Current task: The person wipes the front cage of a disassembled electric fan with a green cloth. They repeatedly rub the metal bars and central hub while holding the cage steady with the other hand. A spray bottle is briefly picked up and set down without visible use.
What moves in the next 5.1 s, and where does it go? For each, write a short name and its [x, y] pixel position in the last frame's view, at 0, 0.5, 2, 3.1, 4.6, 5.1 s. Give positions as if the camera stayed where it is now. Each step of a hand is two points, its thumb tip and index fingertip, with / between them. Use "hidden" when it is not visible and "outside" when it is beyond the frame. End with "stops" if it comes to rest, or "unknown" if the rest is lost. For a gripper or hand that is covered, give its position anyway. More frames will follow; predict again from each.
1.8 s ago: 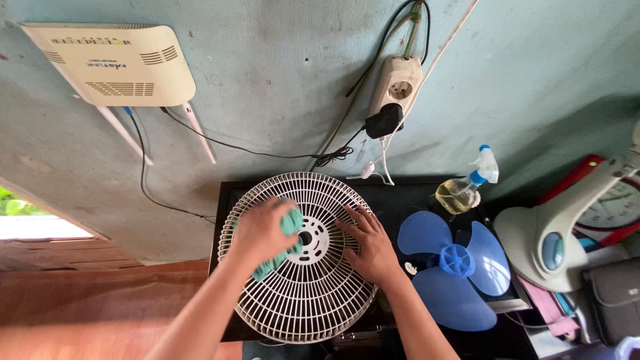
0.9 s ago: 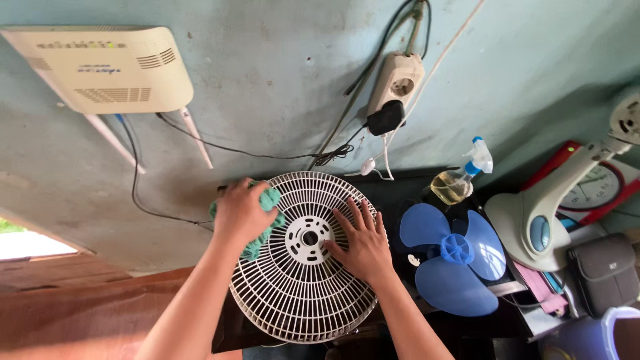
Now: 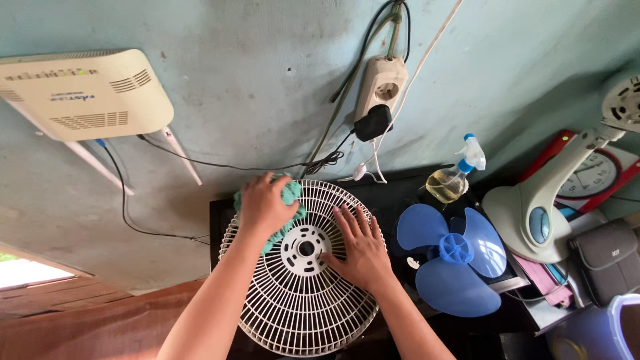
green cloth: [280, 205] [308, 206] [277, 258] [262, 251] [257, 269] [262, 268]
round white fan cage: [302, 264] [301, 261] [324, 264] [320, 266] [312, 266] [313, 264]
left hand: [296, 202]/[288, 178] [322, 209]/[317, 184] [288, 243]/[265, 223] [274, 249]/[256, 219] [270, 269]/[254, 238] [275, 275]/[263, 242]
right hand: [322, 256]/[339, 207] [320, 260]/[346, 201] [333, 251]/[356, 195] [337, 251]/[350, 203] [329, 266]/[326, 243] [332, 264]/[327, 242]

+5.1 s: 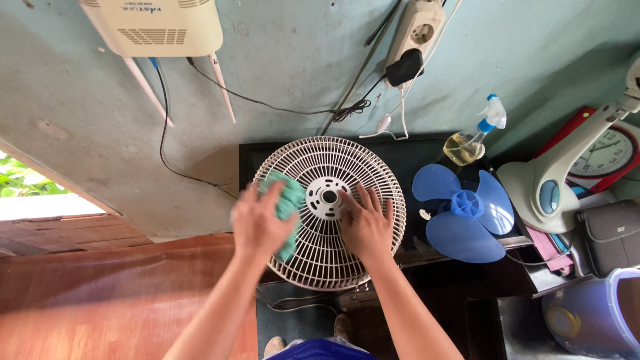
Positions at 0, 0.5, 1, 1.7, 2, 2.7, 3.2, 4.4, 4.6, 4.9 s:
green cloth: [283, 208] [279, 202] [302, 202] [340, 208] [343, 208] [331, 223] [309, 215] [307, 209] [315, 215] [307, 213]
round white fan cage: [328, 211] [325, 217] [325, 218] [333, 217] [332, 220] [338, 218] [342, 216] [342, 215] [338, 217] [336, 216]
left hand: [294, 215]/[284, 185] [295, 203]/[280, 175] [313, 210]/[307, 178] [356, 219]/[356, 187] [361, 207]/[354, 185] [352, 229]/[340, 198] [325, 212]/[309, 187] [320, 214]/[309, 187] [328, 219]/[320, 191] [319, 215]/[312, 186]
right hand: [346, 211]/[342, 192] [338, 233]/[348, 191] [359, 222]/[360, 185] [381, 217]/[385, 176] [379, 209]/[376, 180] [377, 204]/[374, 173] [378, 201]/[375, 170] [378, 200]/[374, 169] [377, 201]/[372, 171] [348, 237]/[357, 194]

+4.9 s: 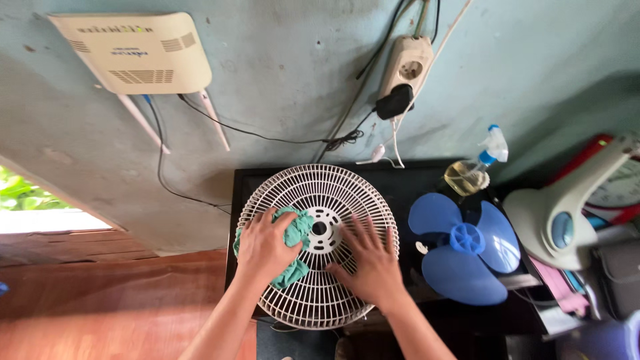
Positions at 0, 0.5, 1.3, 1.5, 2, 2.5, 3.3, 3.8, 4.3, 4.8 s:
green cloth: [287, 240] [263, 249] [262, 271] [265, 271] [253, 247] [251, 216] [262, 232] [265, 228] [300, 263] [362, 219]
round white fan cage: [318, 244] [307, 243] [302, 244] [303, 243] [301, 243] [302, 243] [297, 243] [299, 246] [295, 244] [298, 251]
left hand: [300, 242]/[294, 212] [273, 250]/[268, 222] [272, 284]/[265, 255] [266, 316]/[270, 251] [253, 268]/[257, 229] [274, 239]/[267, 200] [269, 248]/[281, 220] [272, 244]/[279, 219] [309, 282]/[318, 249] [371, 226]/[357, 199]
right hand: [328, 267]/[341, 221] [321, 263]/[334, 225] [316, 261]/[330, 225] [318, 261]/[331, 226] [317, 260]/[329, 225] [315, 261]/[329, 225] [313, 260]/[327, 225] [314, 261]/[327, 226] [343, 250]/[341, 225] [340, 271]/[376, 214]

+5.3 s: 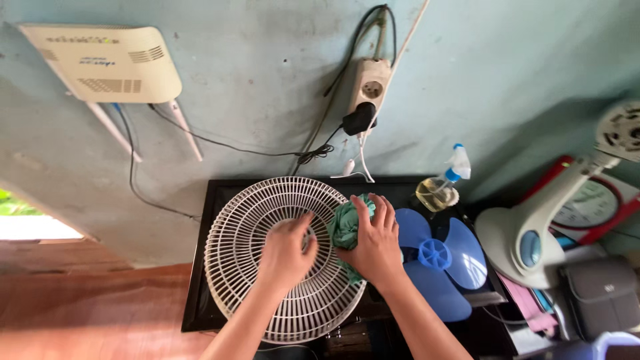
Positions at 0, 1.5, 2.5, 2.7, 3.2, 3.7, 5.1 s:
green cloth: [350, 228] [366, 266] [357, 241] [354, 270] [355, 235] [351, 267] [308, 283]
round white fan cage: [286, 258] [300, 253] [294, 250] [295, 250] [294, 249] [293, 245] [260, 249]
left hand: [321, 231]/[316, 206] [321, 244]/[294, 211] [318, 242]/[292, 209] [319, 242]/[293, 207] [317, 241]/[292, 210] [319, 237]/[292, 206] [289, 252]/[281, 207]
right hand: [339, 251]/[356, 197] [370, 285]/[364, 243] [346, 250]/[339, 217] [351, 286]/[337, 252] [347, 241]/[344, 209] [346, 278]/[341, 242] [300, 282]/[308, 250]

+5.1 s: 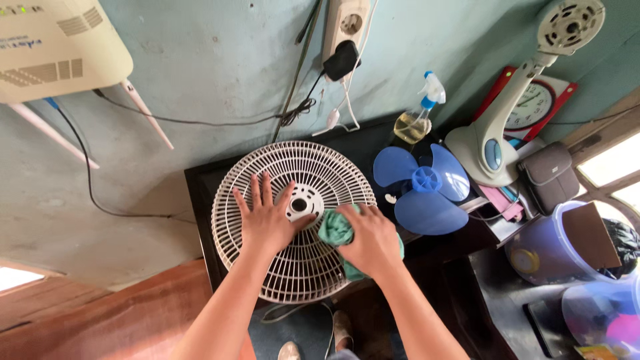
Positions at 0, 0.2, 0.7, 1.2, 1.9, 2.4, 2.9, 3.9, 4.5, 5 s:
green cloth: [348, 237] [340, 257] [357, 232] [377, 171] [390, 215] [372, 190] [376, 194] [382, 205] [377, 187] [376, 183]
left hand: [315, 217]/[289, 179] [315, 217]/[291, 180] [315, 214]/[291, 176] [344, 185]/[318, 156] [341, 180]/[317, 158] [337, 187]/[317, 160] [337, 179]/[318, 159] stops
right hand: [339, 240]/[338, 208] [333, 276]/[322, 239] [358, 244]/[351, 207] [371, 177]/[375, 143] [397, 237]/[381, 204] [348, 192]/[349, 157] [361, 200]/[352, 172] [374, 217]/[362, 190] [364, 190]/[362, 168] [363, 177]/[364, 156]

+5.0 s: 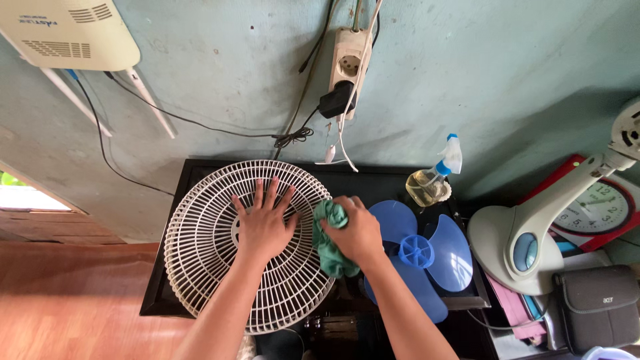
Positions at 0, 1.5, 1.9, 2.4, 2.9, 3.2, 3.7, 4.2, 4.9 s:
green cloth: [335, 234] [338, 249] [342, 244] [346, 242] [337, 237] [344, 241] [317, 257] [317, 250] [264, 270]
left hand: [298, 213]/[291, 184] [302, 214]/[293, 185] [300, 213]/[292, 185] [301, 213]/[293, 186] [300, 214]/[291, 186] [300, 213]/[292, 186] [298, 213]/[290, 187] [274, 235]/[275, 200] [265, 230]/[269, 196]
right hand: [322, 223]/[334, 202] [319, 241]/[325, 219] [324, 233]/[335, 212] [328, 237]/[337, 214] [312, 236]/[319, 210] [327, 236]/[333, 213] [299, 254]/[308, 225] [296, 240]/[305, 209] [249, 281]/[258, 243]

